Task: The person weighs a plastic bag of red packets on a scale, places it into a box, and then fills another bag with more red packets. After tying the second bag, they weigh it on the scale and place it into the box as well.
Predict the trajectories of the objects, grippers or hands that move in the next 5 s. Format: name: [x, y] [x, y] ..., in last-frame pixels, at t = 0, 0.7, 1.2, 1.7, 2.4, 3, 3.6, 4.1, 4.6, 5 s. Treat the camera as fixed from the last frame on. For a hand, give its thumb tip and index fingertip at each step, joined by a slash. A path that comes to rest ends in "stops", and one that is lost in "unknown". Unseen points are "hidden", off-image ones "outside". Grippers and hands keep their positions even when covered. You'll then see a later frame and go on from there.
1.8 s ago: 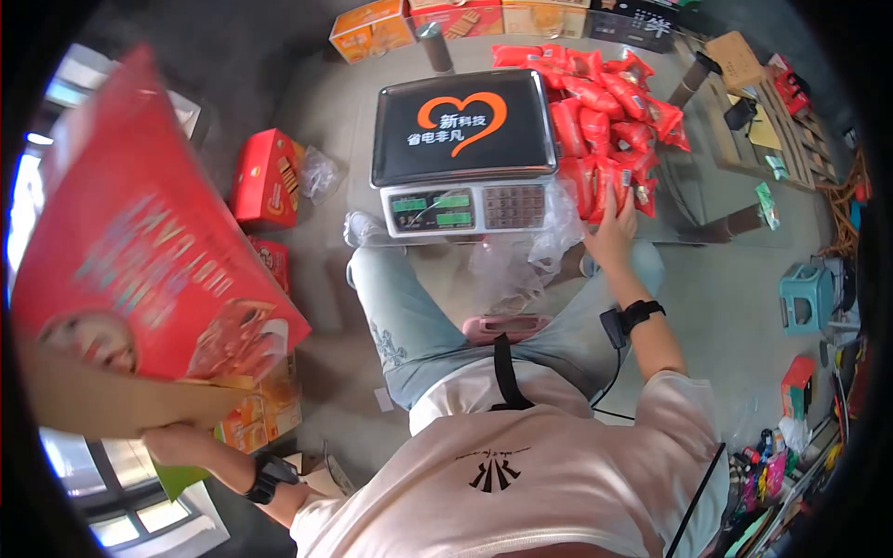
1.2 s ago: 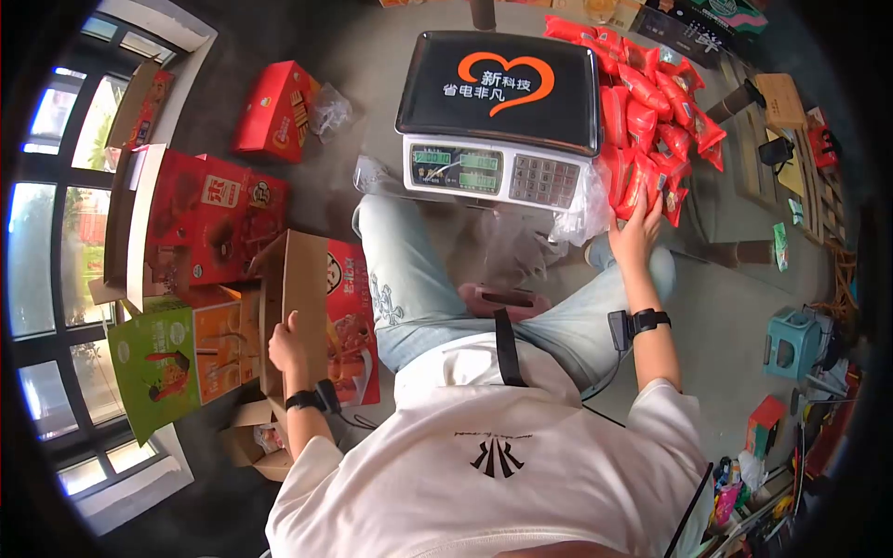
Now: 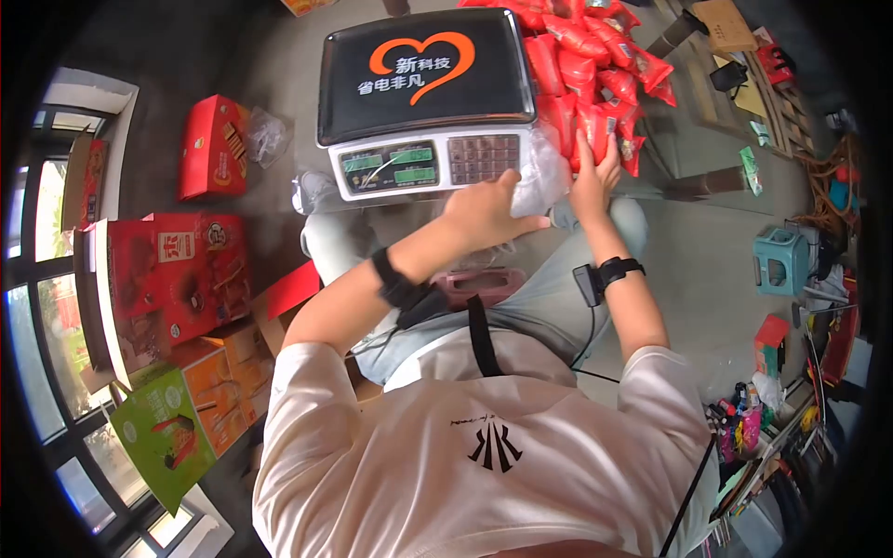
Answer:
clear plastic bag: [541, 174] [474, 171] [358, 129] [433, 169] [438, 173] [394, 276] [427, 89] [421, 79] [422, 67] [428, 76]
red snack packet: [596, 135] [596, 135] [596, 135] [596, 135] [596, 135] [589, 143] [582, 151] [467, 161] [390, 64] [387, 63]
red snack packet: hidden hidden hidden hidden hidden hidden hidden hidden [578, 149] [592, 135]
left hand: [529, 219]/[508, 193] [402, 184]/[411, 170] [312, 196]/[318, 188] [412, 272]/[417, 266] [457, 234]/[411, 191] [329, 299]/[314, 271] [355, 160]/[370, 175] [441, 184]/[426, 195] [341, 146]/[360, 150] [360, 154]/[368, 161]
right hand: [565, 161]/[581, 132] [562, 161]/[590, 130] [565, 175]/[608, 146] [563, 174]/[565, 159] [501, 244]/[504, 241] [639, 285]/[636, 246] [561, 181]/[600, 144] [465, 190]/[465, 121] [463, 96]/[462, 79] [565, 147]/[595, 131]

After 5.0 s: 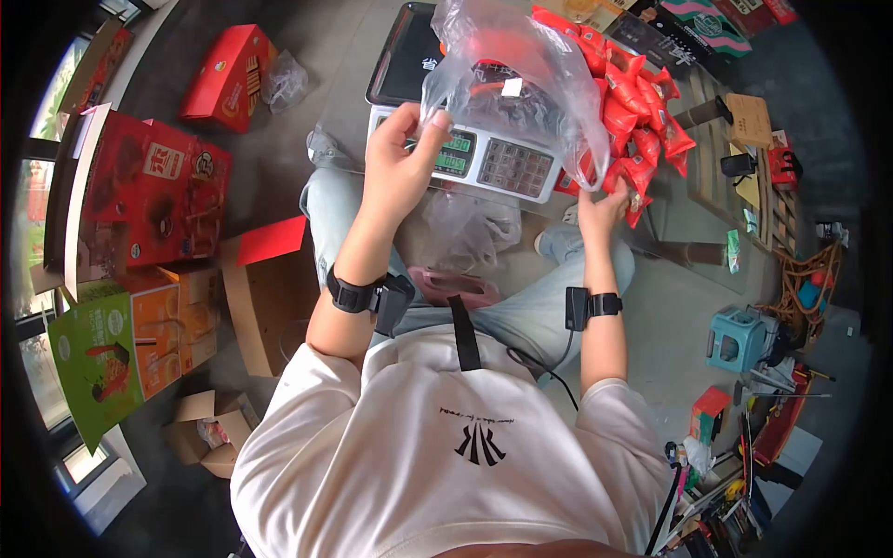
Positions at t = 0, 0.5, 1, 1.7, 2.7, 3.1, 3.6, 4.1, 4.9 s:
clear plastic bag: [509, 77] [506, 72] [510, 62] [525, 81] [536, 82] [513, 68] [511, 29] [466, 58] [469, 58]
red snack packet: [618, 179] [614, 170] [520, 107] [531, 112] [543, 116] hidden hidden hidden hidden
red snack packet: hidden hidden [628, 202] [621, 181] [580, 206] [537, 74] hidden hidden hidden
red snack packet: hidden hidden hidden hidden hidden hidden hidden [624, 122] [514, 110]
left hand: [446, 118]/[444, 128] [435, 88]/[433, 92] [459, 122]/[445, 123] [464, 112]/[465, 120] [478, 128]/[472, 126] [483, 131]/[471, 139] outside [404, 53]/[419, 59] [424, 94]/[424, 31]
right hand: [590, 181]/[619, 176] [589, 171]/[621, 180] [542, 77]/[509, 87] [607, 184]/[613, 179] [580, 226]/[600, 208] [531, 105]/[563, 59] [605, 28]/[639, 5] [619, 124]/[645, 114] [546, 155]/[554, 152]

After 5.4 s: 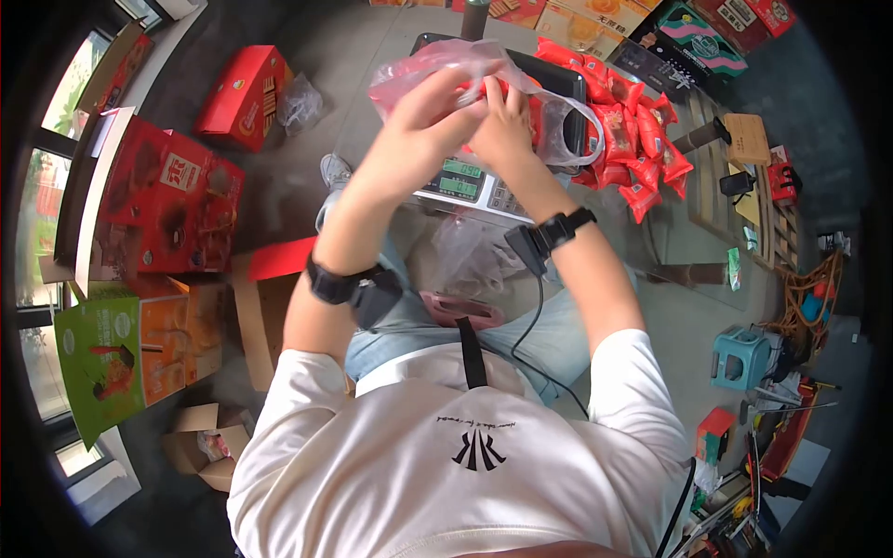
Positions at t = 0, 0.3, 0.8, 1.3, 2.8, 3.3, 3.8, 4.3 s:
clear plastic bag: [453, 86] [487, 81] [516, 96] [504, 96] [495, 100] [532, 77] [520, 52] [501, 88]
red snack packet: [509, 105] [517, 106] [535, 108] [528, 111] [523, 106] hidden hidden hidden
red snack packet: hidden hidden [599, 162] [648, 180] [482, 120] hidden hidden hidden
left hand: [489, 115]/[493, 80] [548, 82]/[552, 76] [460, 110]/[457, 111] [472, 125]/[463, 123] [430, 91]/[430, 91] outside outside [522, 125]/[527, 108]
right hand: [460, 130]/[468, 91] [500, 86]/[514, 65] [589, 174]/[612, 154] [634, 183]/[639, 181] [588, 133]/[596, 139] outside [587, 22]/[572, 19] [541, 130]/[549, 132]

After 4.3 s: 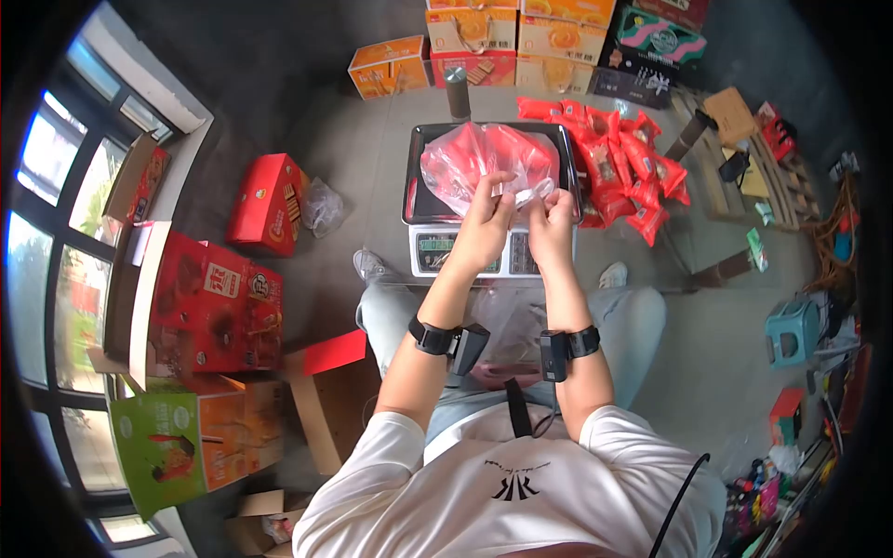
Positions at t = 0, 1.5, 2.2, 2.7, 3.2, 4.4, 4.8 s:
left hand: [513, 197]/[514, 180] [518, 222]/[510, 219] [494, 203]/[494, 213] [436, 184]/[438, 191] [360, 216]/[364, 214] [492, 177]/[485, 168] [517, 190]/[520, 177]
right hand: [532, 194]/[540, 193] [513, 236]/[514, 226] [534, 215]/[533, 211] [577, 195]/[568, 196] [634, 199]/[629, 199] [638, 254]/[639, 256] [632, 254]/[635, 257]

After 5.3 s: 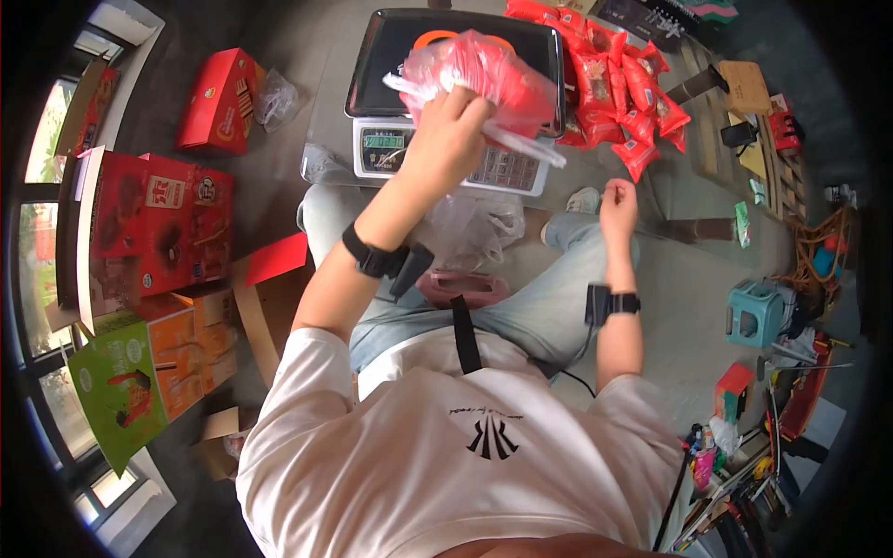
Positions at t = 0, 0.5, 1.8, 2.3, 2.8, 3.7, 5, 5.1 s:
clear plastic bag: [477, 86] [467, 140] [311, 301] [265, 369] [295, 335] [292, 313] [308, 313] [310, 316]
left hand: [472, 130]/[490, 117] [483, 202]/[506, 195] [247, 334]/[244, 330] [283, 365]/[293, 342] [310, 356]/[320, 349] [256, 319]/[265, 329] [308, 320]/[314, 327] [292, 317]/[302, 330]
right hand: [607, 185]/[612, 183] [521, 206]/[525, 192] [308, 253]/[301, 253] [213, 362]/[215, 360] [287, 315]/[289, 311] [304, 300]/[316, 286] [308, 307]/[307, 298] [304, 312]/[301, 304]

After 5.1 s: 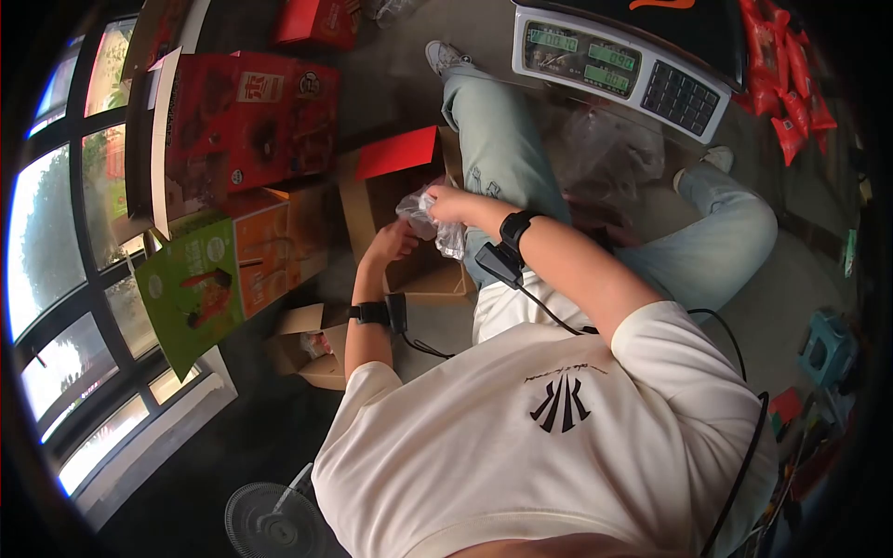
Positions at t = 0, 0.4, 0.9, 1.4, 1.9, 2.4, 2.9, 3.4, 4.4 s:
clear plastic bag: [430, 219] [428, 225] [404, 199] [681, 135] [721, 122] [732, 113] [723, 53] [767, 67] outside
left hand: [411, 219]/[418, 233] [394, 215]/[400, 217] [380, 217]/[385, 209] [567, 126]/[575, 90] [706, 186]/[698, 76] [698, 258]/[667, 95] [673, 181]/[652, 105] [687, 135]/[644, 123] [681, 66]/[695, 7]
right hand: [427, 214]/[423, 206] [412, 222]/[419, 212] [406, 173]/[403, 192] [714, 162]/[692, 85] [688, 161]/[694, 96] [733, 142]/[781, 107] [759, 120]/[781, 77] unknown

